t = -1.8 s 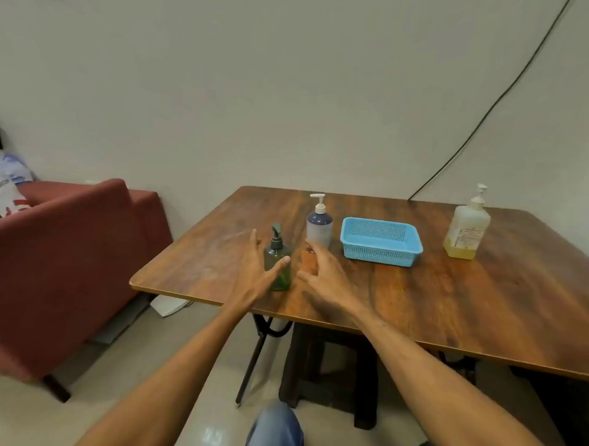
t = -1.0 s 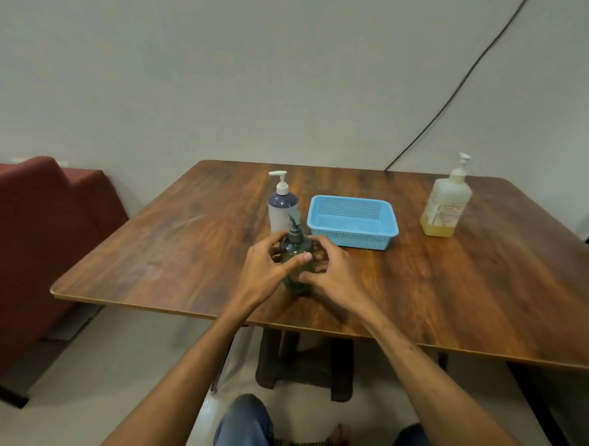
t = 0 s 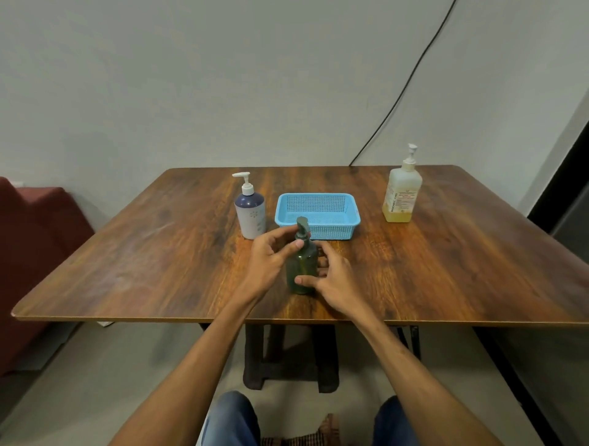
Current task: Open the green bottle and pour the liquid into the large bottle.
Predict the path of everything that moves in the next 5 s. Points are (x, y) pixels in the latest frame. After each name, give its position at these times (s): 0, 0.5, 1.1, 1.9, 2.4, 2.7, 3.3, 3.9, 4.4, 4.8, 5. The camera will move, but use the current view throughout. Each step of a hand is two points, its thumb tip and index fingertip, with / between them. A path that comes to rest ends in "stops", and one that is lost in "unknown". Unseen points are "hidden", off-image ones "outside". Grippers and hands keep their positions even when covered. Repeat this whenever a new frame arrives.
green pump with yellow tube: (303, 235) (303, 232) (303, 232) (307, 230) (299, 198) (249, 165) (247, 270) (252, 277) (248, 273) (241, 277) (241, 277)
left hand: (298, 244)/(300, 227) (306, 240)/(304, 226) (317, 240)/(302, 217) (314, 237)/(313, 221) (313, 202)/(299, 190) (263, 172)/(246, 156) (258, 276)/(254, 264) (268, 283)/(258, 266) (269, 274)/(255, 253) (311, 220)/(304, 202) (348, 191)/(341, 174)
right hand: (294, 277)/(305, 241) (295, 277)/(307, 242) (295, 276)/(309, 239) (297, 275)/(312, 236) (294, 274)/(313, 240) (296, 276)/(314, 240) (296, 278)/(314, 240) (293, 278)/(318, 238) (309, 270)/(334, 236) (349, 236)/(363, 213) (375, 208)/(391, 190)

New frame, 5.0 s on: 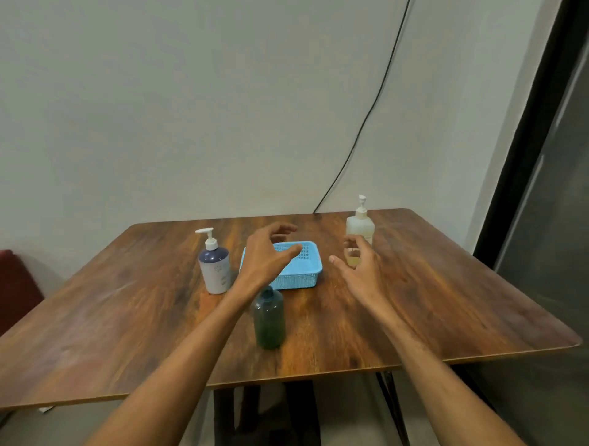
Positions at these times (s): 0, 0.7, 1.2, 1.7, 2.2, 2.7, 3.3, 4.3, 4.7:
large translucent bottle: (359, 236) (358, 238) (354, 268) (350, 308) stops
white pump with long tube: (361, 210) (362, 210) (359, 233) (356, 264) stops
left hand: (302, 244)/(295, 229) (328, 227)/(322, 215) (327, 231)/(320, 216) (347, 273)/(341, 252) (349, 288)/(337, 261) (364, 304)/(343, 267) (359, 304)/(339, 266) stops
right hand: (330, 257)/(342, 240) (345, 234)/(364, 220) (339, 264)/(361, 244) (333, 299)/(358, 271) (341, 315)/(353, 269) (340, 272)/(351, 264) (338, 276)/(350, 261) (337, 268)/(349, 263) (337, 269)/(352, 257)

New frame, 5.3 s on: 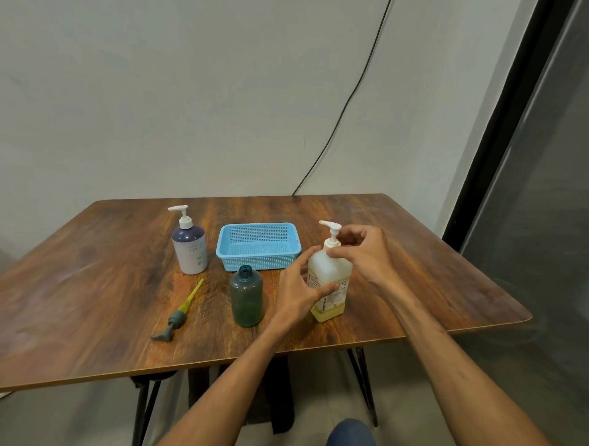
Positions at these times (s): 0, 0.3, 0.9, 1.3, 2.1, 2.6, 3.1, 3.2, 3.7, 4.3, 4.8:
large translucent bottle: (329, 285) (329, 285) (329, 285) (330, 284) (329, 284) (330, 284) (331, 284) (330, 284) (329, 283) (313, 271) (300, 271)
white pump with long tube: (332, 242) (333, 241) (347, 209) (373, 182) (405, 181) (358, 285) (353, 298) (349, 323) stops
left hand: (339, 283)/(320, 247) (339, 284)/(321, 245) (338, 284)/(320, 246) (338, 284)/(321, 247) (338, 284)/(320, 247) (339, 284)/(319, 246) (338, 285)/(319, 246) (338, 285)/(320, 246) (343, 285)/(323, 246) (265, 264)/(244, 236) (270, 302)/(239, 264)
right hand: (328, 251)/(331, 235) (318, 251)/(329, 238) (343, 219)/(346, 202) (368, 193)/(375, 169) (396, 189)/(406, 172) (349, 284)/(357, 282) (346, 302)/(356, 280) (346, 302)/(355, 269) (316, 302)/(332, 258) (296, 289)/(315, 253) (280, 296)/(298, 247)

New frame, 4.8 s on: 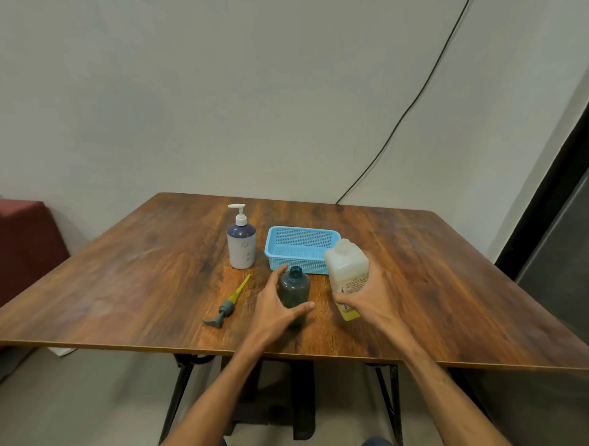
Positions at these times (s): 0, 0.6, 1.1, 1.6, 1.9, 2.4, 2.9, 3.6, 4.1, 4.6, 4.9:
large translucent bottle: (348, 279) (333, 273) (334, 270) (336, 270) (337, 272) (339, 272) stops
left hand: (316, 304)/(289, 265) (309, 302)/(288, 267) (306, 302)/(287, 264) (305, 305)/(287, 264) (303, 308)/(288, 269) (306, 309)/(290, 267) (306, 307)/(288, 265) (311, 308)/(293, 266) stops
right hand: (327, 300)/(348, 255) (333, 299)/(337, 249) (343, 297)/(338, 250) (349, 303)/(342, 254) (351, 302)/(342, 252) stops

